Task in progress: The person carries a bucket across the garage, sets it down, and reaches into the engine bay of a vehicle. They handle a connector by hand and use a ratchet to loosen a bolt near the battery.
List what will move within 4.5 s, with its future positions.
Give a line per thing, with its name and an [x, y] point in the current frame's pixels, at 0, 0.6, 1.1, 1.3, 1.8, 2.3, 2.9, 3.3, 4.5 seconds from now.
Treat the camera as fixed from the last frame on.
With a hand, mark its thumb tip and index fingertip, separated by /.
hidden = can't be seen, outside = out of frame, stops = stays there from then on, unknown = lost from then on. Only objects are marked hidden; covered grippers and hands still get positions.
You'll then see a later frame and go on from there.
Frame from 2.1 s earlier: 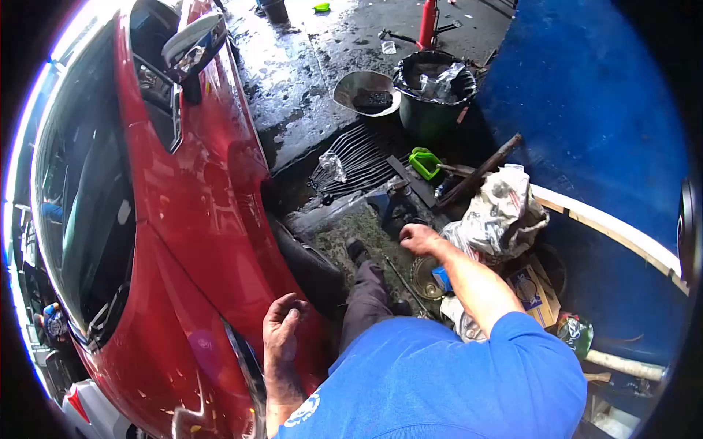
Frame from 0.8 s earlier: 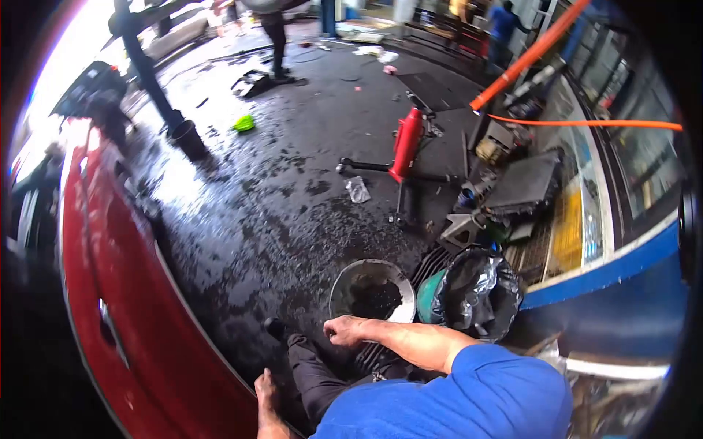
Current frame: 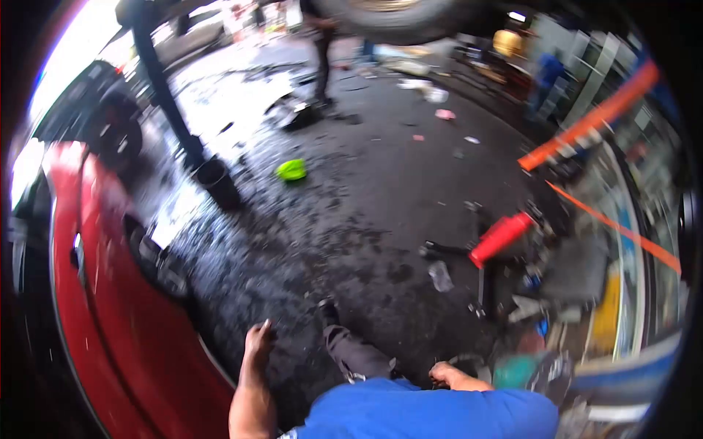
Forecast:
dark plastic bucket: [218, 183] [218, 183] [218, 183] [218, 183] [219, 177] [263, 192] [370, 303] [421, 410] outside
left hand: [268, 321]/[273, 331] [202, 266]/[207, 274] [205, 193]/[209, 201] [209, 186]/[213, 197] [223, 184]/[222, 184] [253, 205]/[251, 203] [351, 299]/[352, 303] [406, 409]/[403, 408] outside
right hand: [428, 375]/[429, 379] [315, 203]/[317, 201] [250, 171]/[251, 170] [250, 177]/[252, 177] [258, 221]/[262, 223] [259, 284]/[262, 290] [251, 363]/[252, 363] [279, 397]/[280, 401] outside

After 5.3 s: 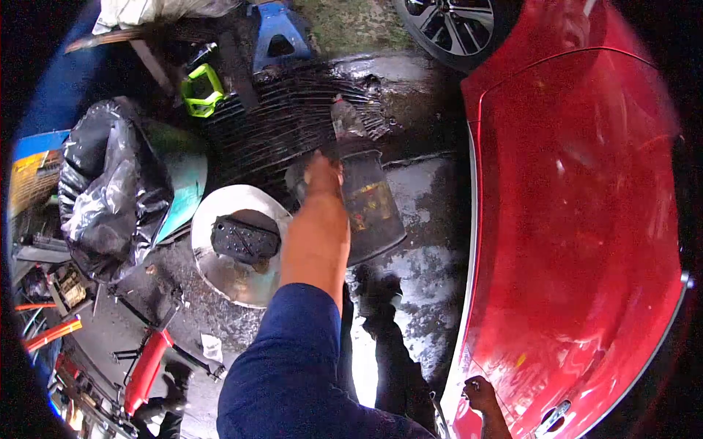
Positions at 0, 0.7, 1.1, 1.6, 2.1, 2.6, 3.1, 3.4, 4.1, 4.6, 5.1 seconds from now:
dark plastic bucket: [358, 206] [332, 172] [207, 76] hidden hidden hidden hidden hidden hidden hidden hidden
left hand: [320, 150]/[324, 153] [338, 155]/[336, 163] [175, 158]/[187, 145] unknown
right hand: [464, 391]/[467, 384] [464, 387]/[465, 381] [462, 338]/[465, 324] [488, 149]/[481, 148] unknown

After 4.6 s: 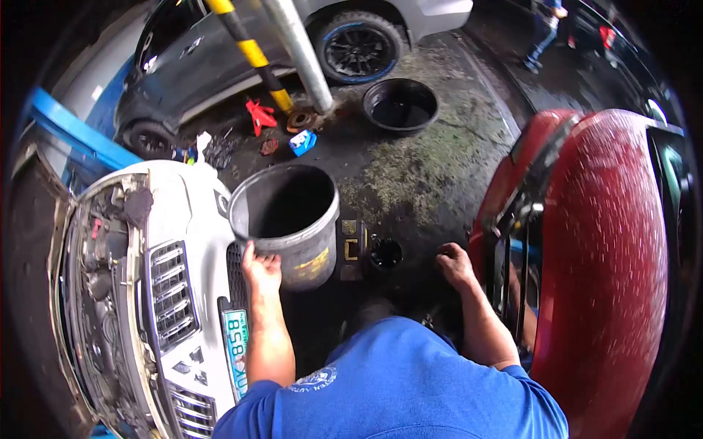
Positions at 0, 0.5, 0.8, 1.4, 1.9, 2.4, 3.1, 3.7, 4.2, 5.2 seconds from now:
dark plastic bucket: [287, 223] [299, 118] [288, 84] [251, 96] [217, 153] [228, 182] [211, 180] [197, 180] hidden hidden
left hand: [248, 243]/[257, 244] [276, 140]/[282, 141] [276, 99]/[275, 106] [242, 102]/[243, 107] [239, 156]/[239, 157] [262, 178]/[257, 188] [222, 189]/[226, 190] [207, 174]/[209, 182] [102, 167]/[99, 169] [114, 198]/[107, 206]
right hand: [439, 259]/[439, 252] [443, 171]/[442, 171] [418, 110]/[417, 113] [363, 99]/[363, 100] [302, 94]/[303, 94] [301, 97]/[303, 97] [288, 95]/[288, 94] [249, 100]/[247, 101] [155, 134]/[156, 137] [82, 215]/[80, 219]

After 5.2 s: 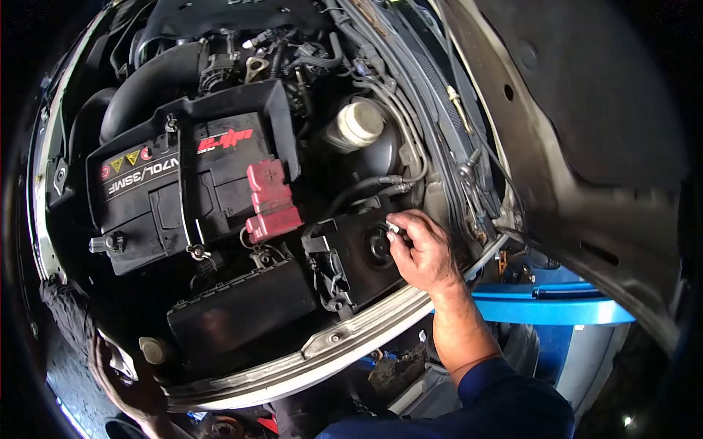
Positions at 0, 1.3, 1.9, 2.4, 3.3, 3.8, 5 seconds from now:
small metal bolt: [392, 227] [341, 148] hidden hidden hidden hidden hidden
left hand: [127, 359]/[98, 339] [70, 265]/[46, 252] [68, 262]/[44, 251] [66, 261]/[42, 251] [69, 257]/[46, 248] [71, 272]/[47, 257] [66, 263]/[45, 255]
right hand: [395, 235]/[395, 218] [349, 162]/[351, 149] [273, 97]/[271, 102] [299, 84]/[291, 95] [285, 108]/[291, 117] [287, 105]/[301, 111] [297, 103]/[306, 108]

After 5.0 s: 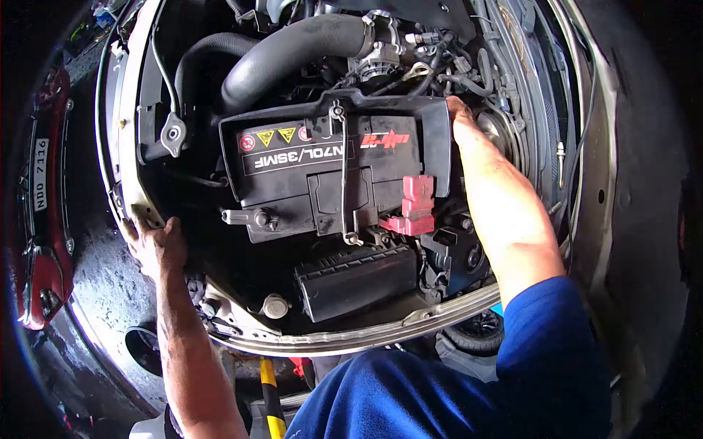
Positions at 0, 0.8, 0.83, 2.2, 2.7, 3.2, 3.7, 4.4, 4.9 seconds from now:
left hand: [170, 221]/[137, 211] [167, 220]/[133, 206] [166, 221]/[132, 206] [508, 203]/[508, 195] [463, 142]/[457, 134] [457, 127]/[446, 120] [424, 98]/[420, 93] [419, 83]/[424, 73] [429, 85]/[431, 76]
right hand: [434, 102]/[438, 106] [433, 113]/[432, 112] [437, 113]/[435, 112] [506, 223]/[514, 207] [514, 220]/[533, 199] [508, 222]/[526, 196] stops

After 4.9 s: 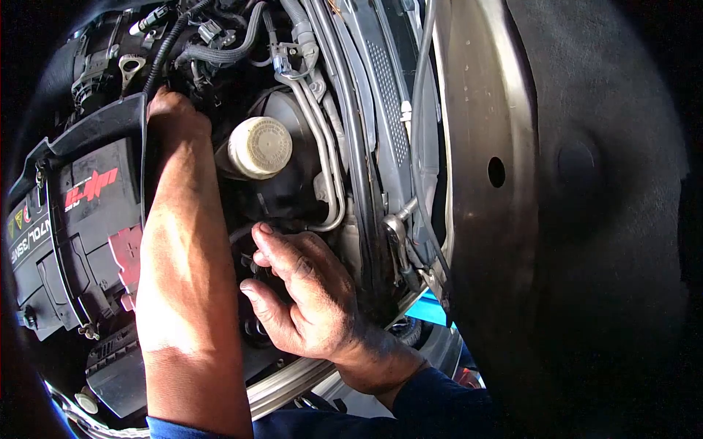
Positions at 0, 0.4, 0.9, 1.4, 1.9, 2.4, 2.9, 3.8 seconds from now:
left hand: [172, 79]/[181, 65] [169, 83]/[177, 73] [169, 141]/[177, 129] [169, 87]/[179, 72] [191, 98]/[189, 94] [190, 121]/[181, 122] [171, 83]/[178, 77] [173, 107]/[178, 107]
right hand: [252, 290]/[263, 225] [255, 289]/[263, 224] [252, 289]/[262, 228] [254, 277]/[261, 222] stops

